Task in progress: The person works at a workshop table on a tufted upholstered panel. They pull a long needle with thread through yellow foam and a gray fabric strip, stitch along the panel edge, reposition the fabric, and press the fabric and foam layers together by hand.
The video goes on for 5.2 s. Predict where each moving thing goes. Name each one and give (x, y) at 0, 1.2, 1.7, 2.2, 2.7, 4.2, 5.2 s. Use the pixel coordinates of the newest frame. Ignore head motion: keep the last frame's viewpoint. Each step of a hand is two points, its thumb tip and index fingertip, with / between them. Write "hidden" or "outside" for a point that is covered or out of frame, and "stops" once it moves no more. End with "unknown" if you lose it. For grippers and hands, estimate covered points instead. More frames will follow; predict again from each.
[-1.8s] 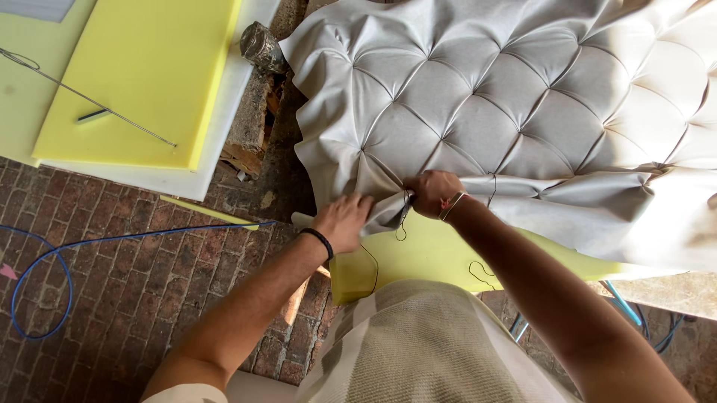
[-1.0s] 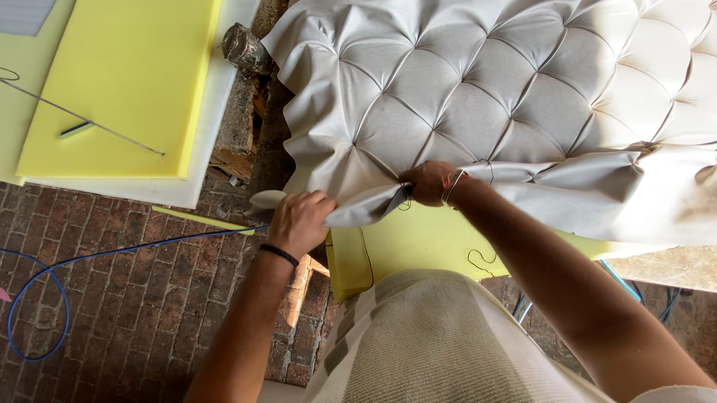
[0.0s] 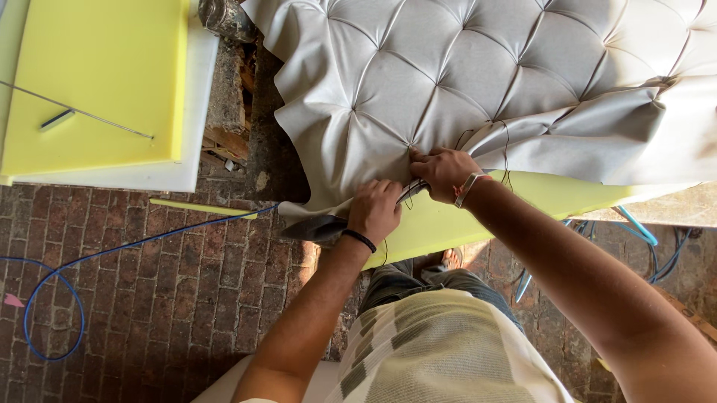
gray tufted upholstered panel with yellow foam: (521, 78) (558, 70) outside outside (591, 28) (552, 75) outside
blue pneumatic staple gun: hidden hidden (589, 123) (589, 123) hidden hidden (509, 86)
left hand: (400, 203)/(399, 190) (409, 254)/(404, 241) (451, 76)/(398, 43) (432, 115)/(439, 122) (477, 245)/(466, 244) (481, 249)/(473, 258) outside
right hand: (435, 183)/(423, 176) (465, 231)/(437, 186) (541, 103)/(486, 23) (535, 40)/outside (501, 205)/(465, 132) (425, 170)/(413, 139) (505, 116)/(514, 92)

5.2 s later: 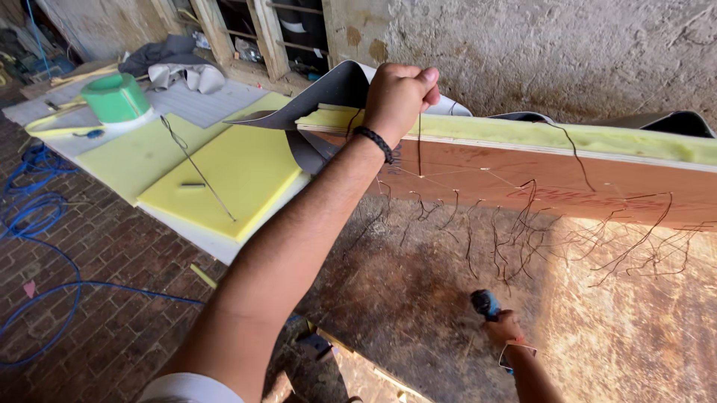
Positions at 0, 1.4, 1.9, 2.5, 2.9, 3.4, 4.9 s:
gray tufted upholstered panel with yellow foam: (538, 162) (567, 116) (604, 173) (520, 348) (567, 356) (605, 395) (605, 395)
blue pneumatic staple gun: (486, 305) (443, 188) (545, 356) outside outside outside outside
left hand: (435, 70)/(433, 99) outside/(459, 12) (455, 90)/(445, 117) outside outside outside outside
right hand: (480, 329)/(494, 312) (429, 203)/(441, 205) (522, 367)/(537, 365) outside outside outside outside

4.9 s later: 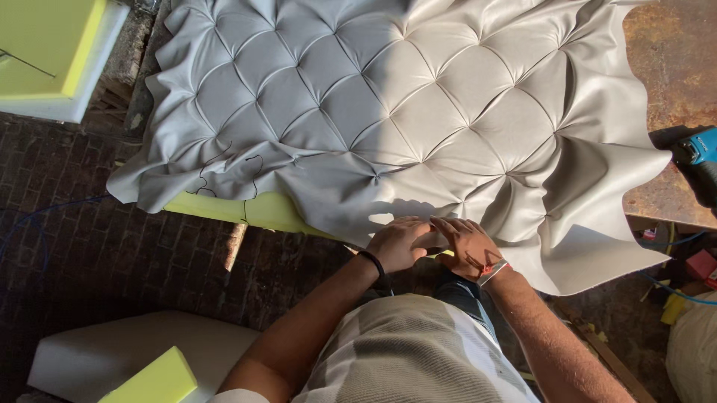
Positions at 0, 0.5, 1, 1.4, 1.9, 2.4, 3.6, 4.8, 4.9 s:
gray tufted upholstered panel with yellow foam: (387, 123) (379, 127) (372, 113) (355, 92) (282, 79) (266, 95) (227, 125) stops
left hand: (421, 250)/(425, 229) (313, 209)/(319, 205) (320, 171)/(316, 146) (186, 184)/(179, 174) (150, 53)/(138, 39) (194, 142)/(190, 137) (188, 242)/(194, 248) (298, 224)/(305, 222) (312, 226)/(319, 224)
right hand: (436, 260)/(429, 215) (363, 244)/(363, 195) (360, 159)/(363, 154) (393, 113)/(389, 97) (304, 156)/(316, 136) (259, 143)/(281, 132) (250, 266)/(256, 275) (344, 312)/(350, 302) (356, 325)/(368, 316)

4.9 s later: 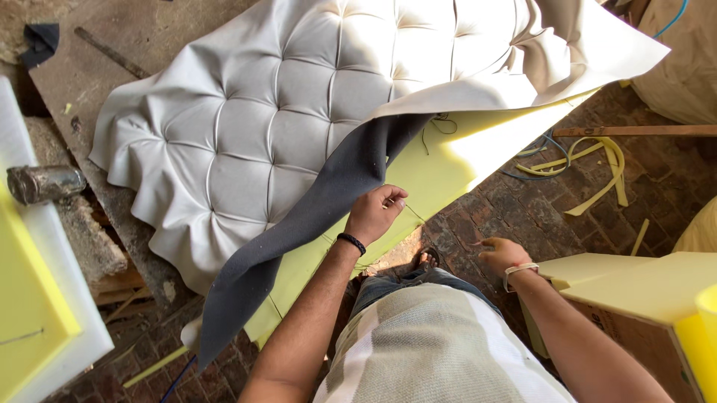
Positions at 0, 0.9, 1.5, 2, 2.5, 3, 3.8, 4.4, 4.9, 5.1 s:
gray tufted upholstered panel with yellow foam: (342, 129) (397, 73) (375, 91) (375, 91) (375, 91) (364, 91) (349, 104) (351, 86) stops
left hand: (401, 202)/(403, 196) (434, 149)/(439, 157) (462, 192)/(458, 195) (448, 244)/(439, 247) (583, 95)/(588, 66) (534, 38)/(513, 54) (524, 52)/(501, 49) (459, 117)/(451, 99) (332, 249)/(327, 248) (303, 279)/(301, 279)
right hand: (485, 255)/(483, 242) (519, 2)/outside (470, 99)/(471, 95) (513, 144)/(510, 145) (567, 121)/(568, 112) (563, 57)/(565, 33) (637, 124)/(635, 136) (543, 92)/(537, 95) (368, 155)/(365, 156) (338, 206)/(338, 205)

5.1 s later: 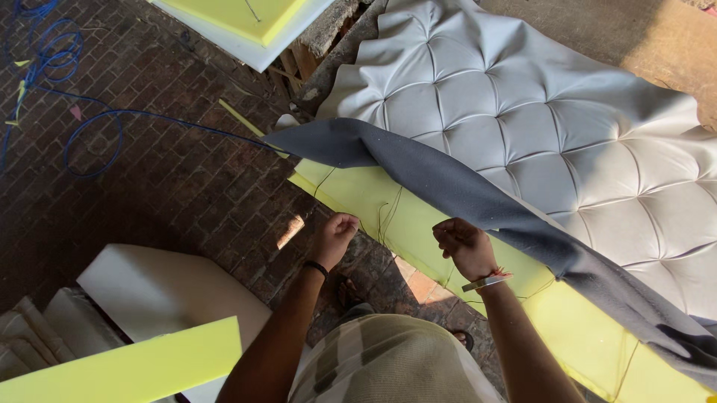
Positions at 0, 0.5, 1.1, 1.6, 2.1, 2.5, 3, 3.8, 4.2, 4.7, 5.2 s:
long upholstery needle: hidden outside outside outside outside outside (285, 57) outside outside outside (672, 287)
left hand: (357, 224)/(357, 222) (313, 177)/(316, 176) (268, 67)/(259, 64) (288, 42)/(287, 49) (277, 19)/(281, 27) (273, 28)/(274, 35) (305, 113)/(309, 125) (405, 266)/(397, 273) (489, 310)/(489, 314) (518, 311)/(509, 315) (501, 309)/(498, 310)
right hand: (438, 233)/(437, 233) (392, 171)/(390, 173) (317, 96)/(318, 96) (296, 86)/(303, 88) (278, 88)/(283, 91) (283, 106)/(287, 109) (307, 141)/(324, 140) outside outside (621, 330)/(631, 335) (585, 287)/(593, 289)

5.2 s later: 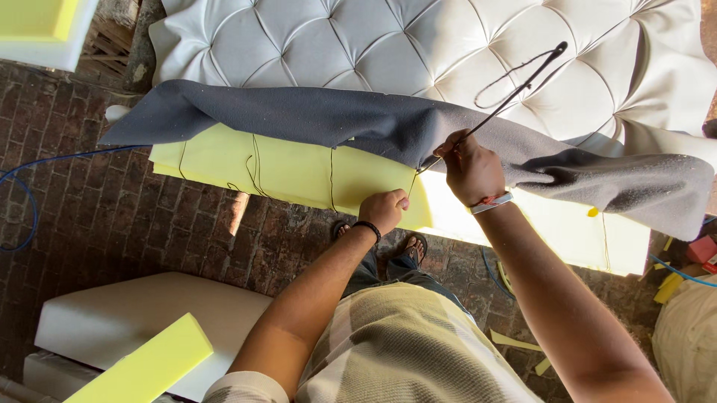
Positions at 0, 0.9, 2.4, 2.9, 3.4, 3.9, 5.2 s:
long upholstery needle: (495, 112) (467, 129) (434, 140) (432, 175) hidden hidden hidden
left hand: (404, 200)/(403, 203) (412, 201)/(411, 210) (396, 188)/(398, 197) (402, 193)/(402, 204) (395, 190)/(398, 199) (397, 206)/(403, 214) (398, 219)/(405, 220)
right hand: (442, 147)/(449, 146) (433, 160)/(433, 163) (423, 144)/(424, 143) (431, 169)/(429, 167) (435, 169)/(432, 164) (452, 162)/(448, 157) (418, 191)/(407, 177)

